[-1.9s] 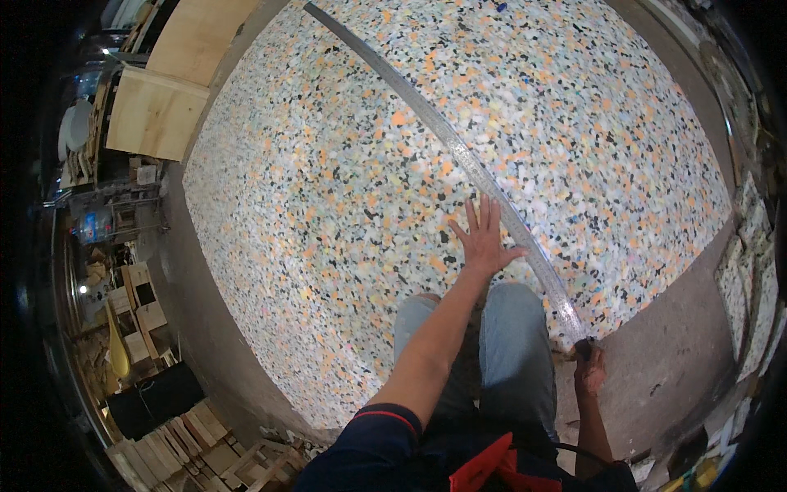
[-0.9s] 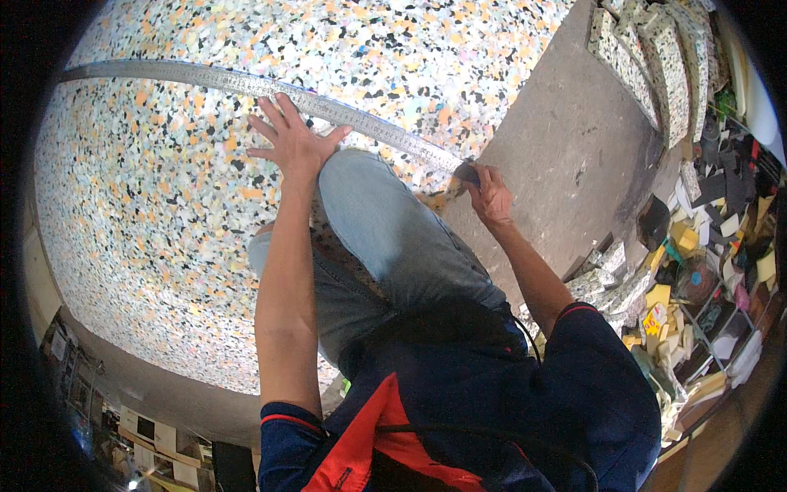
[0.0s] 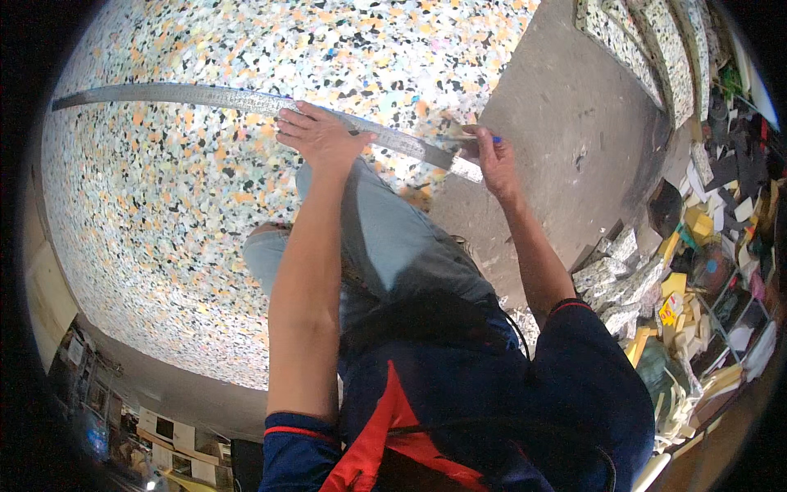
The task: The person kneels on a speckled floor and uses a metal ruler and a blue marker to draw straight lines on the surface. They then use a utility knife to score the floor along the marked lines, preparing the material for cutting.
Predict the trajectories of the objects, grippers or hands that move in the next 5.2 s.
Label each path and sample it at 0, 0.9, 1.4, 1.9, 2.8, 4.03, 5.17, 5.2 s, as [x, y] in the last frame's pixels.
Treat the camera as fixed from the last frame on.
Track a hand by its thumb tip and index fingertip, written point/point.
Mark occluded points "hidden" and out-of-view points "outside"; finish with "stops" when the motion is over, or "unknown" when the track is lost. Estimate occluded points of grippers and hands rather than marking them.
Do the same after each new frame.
long metal ruler: [261, 103] [260, 103] [264, 103] [259, 102] [259, 102] [239, 96] [187, 39] [180, 43]
blue marker: [489, 139] [468, 152] [489, 163] [399, 120] [482, 160] [419, 121] [372, 134] [360, 139]
left hand: [369, 134]/[297, 106] [370, 134]/[297, 106] [369, 133]/[297, 106] [369, 134]/[297, 105] [369, 134]/[297, 105] [264, 210]/[243, 213] [163, 269]/[155, 276] [158, 267]/[149, 275]
right hand: [476, 131]/[465, 133] [454, 153]/[450, 145] [479, 165]/[478, 158] [404, 128]/[412, 126] [479, 168]/[472, 158] [418, 124]/[420, 123] [365, 145]/[370, 125] [354, 150]/[358, 131]

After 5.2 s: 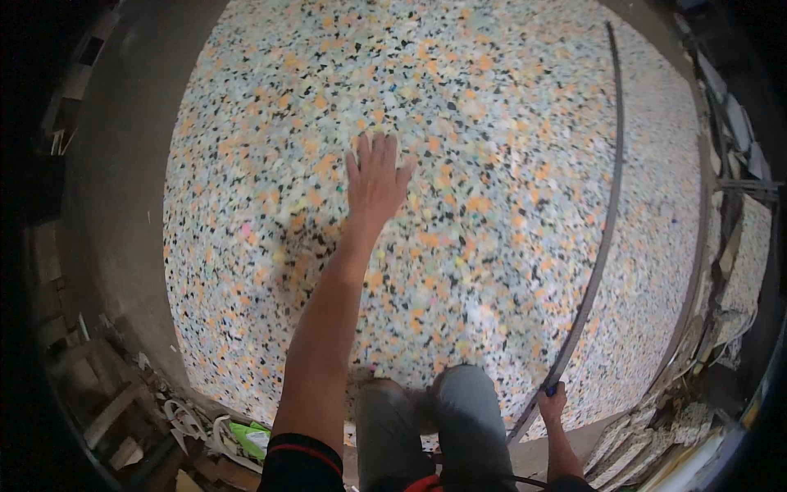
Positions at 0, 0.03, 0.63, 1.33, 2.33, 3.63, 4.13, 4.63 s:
long metal ruler: [610, 228] [610, 221] [592, 160] [528, 204] [370, 158] [350, 286] [358, 300] [357, 297]
blue marker: [550, 391] [549, 388] [548, 305] [445, 362] [350, 365] [343, 435] [351, 435] [350, 435]
left hand: [409, 184]/[387, 154] [408, 169]/[386, 140] [391, 170]/[371, 142] [398, 152]/[378, 125] [358, 151]/[382, 144] [351, 147]/[376, 149] [365, 134]/[388, 136] [364, 130]/[387, 132]
right hand: [541, 389]/[552, 386] [541, 386]/[551, 384] [541, 309]/[553, 301] [439, 361]/[469, 356] [348, 367]/[372, 356] [346, 429]/[347, 433] [354, 426]/[355, 428] [352, 426]/[353, 429]

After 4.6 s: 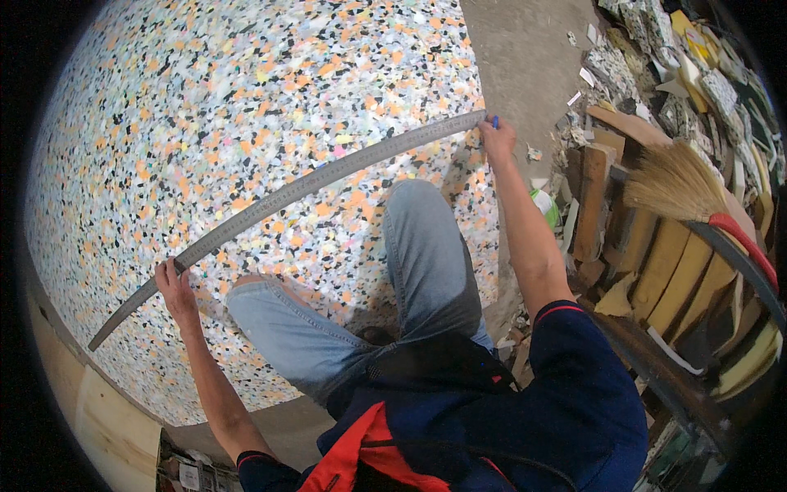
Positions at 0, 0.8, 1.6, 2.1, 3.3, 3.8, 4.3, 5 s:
long metal ruler: [295, 191] [259, 208] [211, 226] [207, 223] [246, 200] [256, 203] stops
blue marker: [493, 122] [499, 118] [501, 107] [500, 109] [501, 107] [498, 115] stops
left hand: [181, 272]/[169, 258] [188, 269]/[175, 255] [200, 259]/[182, 249] [195, 254]/[180, 245] [236, 239]/[223, 222] [260, 221]/[243, 204] stops
right hand: [478, 122]/[485, 118] [486, 119]/[488, 118] [493, 109]/[494, 101] [493, 110]/[494, 102] [487, 114]/[490, 109] [488, 117]/[486, 117] stops

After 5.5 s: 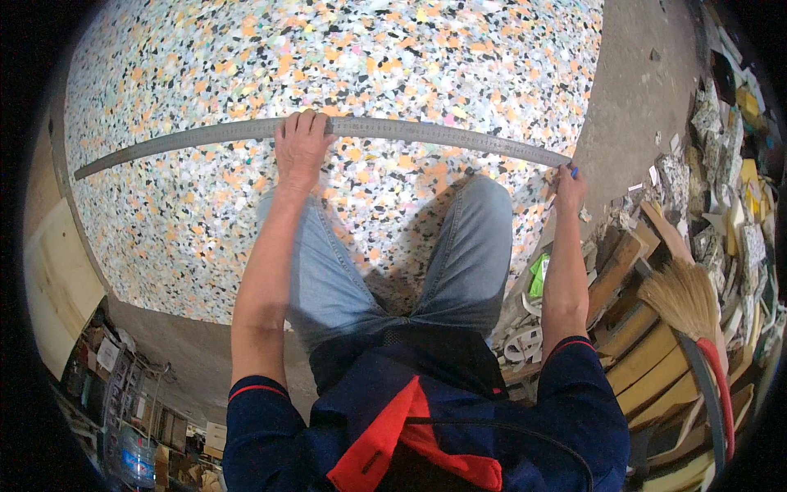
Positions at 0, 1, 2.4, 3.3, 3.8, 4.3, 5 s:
long metal ruler: [332, 125] [331, 126] [269, 124] [356, 138] [359, 139] [327, 133] [232, 123]
blue marker: [573, 171] [537, 172] [302, 101] [584, 162] [599, 166] [573, 156] [206, 107]
left hand: [331, 139]/[323, 117] [253, 135]/[227, 128] [260, 131]/[207, 134] [228, 140]/[188, 142] [226, 140]/[186, 142] [239, 140]/[199, 141] [269, 131]/[219, 130]
right hand: [562, 167]/[562, 164] [532, 174]/[544, 160] [284, 109]/[288, 106] [573, 153]/[567, 155] [592, 160]/[588, 162] [564, 158]/[570, 157] [206, 119]/[220, 102]

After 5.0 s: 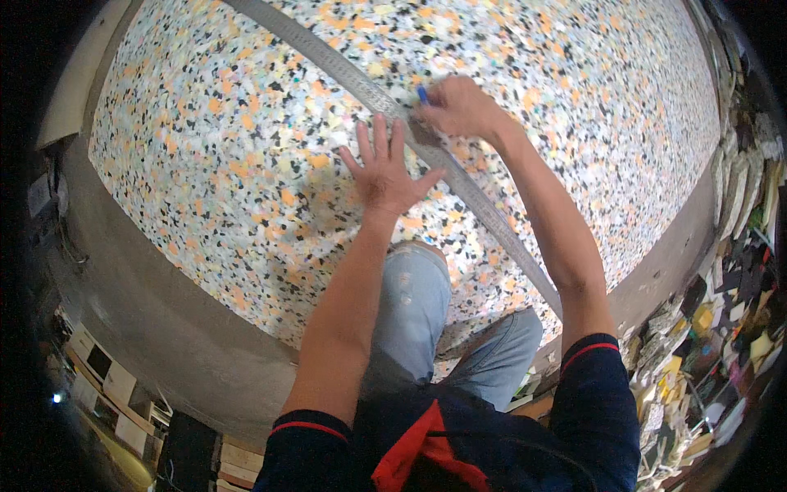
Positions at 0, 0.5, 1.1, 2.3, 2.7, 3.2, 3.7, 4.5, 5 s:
long metal ruler: [412, 130] [392, 108] [434, 157] [307, 43] [280, 24] [265, 16] [261, 12] [336, 67] [328, 62]
blue marker: [422, 98] [365, 35] [565, 283] outside outside outside outside [310, 9] [441, 111]
left hand: [437, 173]/[394, 122] [445, 176]/[401, 126] [423, 158]/[382, 110] outside [229, 1]/outside [234, 3]/outside [237, 4]/outside [219, 5]/outside [221, 0]/outside
right hand: [415, 111]/[435, 110] [352, 47]/[352, 36] [557, 282]/[554, 272] [304, 4]/[322, 11] outside outside outside [300, 18]/[298, 7] [433, 116]/[427, 105]

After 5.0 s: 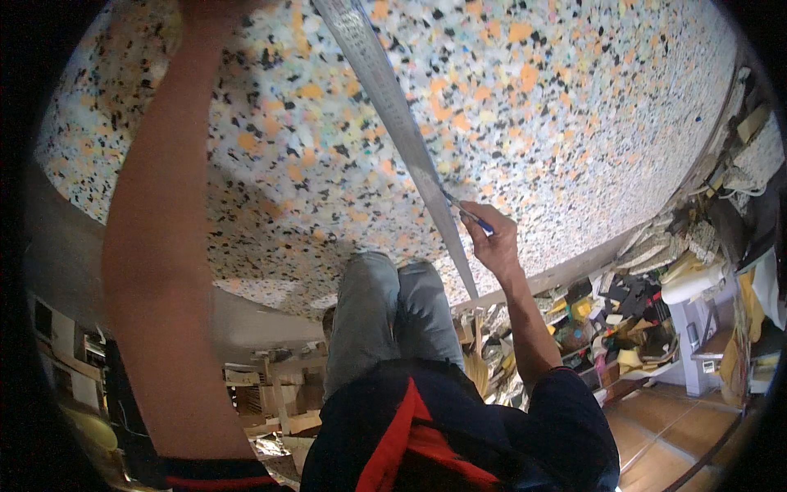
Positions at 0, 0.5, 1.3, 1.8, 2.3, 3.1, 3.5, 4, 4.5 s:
long metal ruler: [406, 135] [349, 15] [359, 47] hidden hidden outside outside [348, 24] [383, 99]
blue marker: [473, 218] hidden [439, 69] [463, 179] [498, 243] [413, 132] [410, 130] [427, 165] [439, 210]

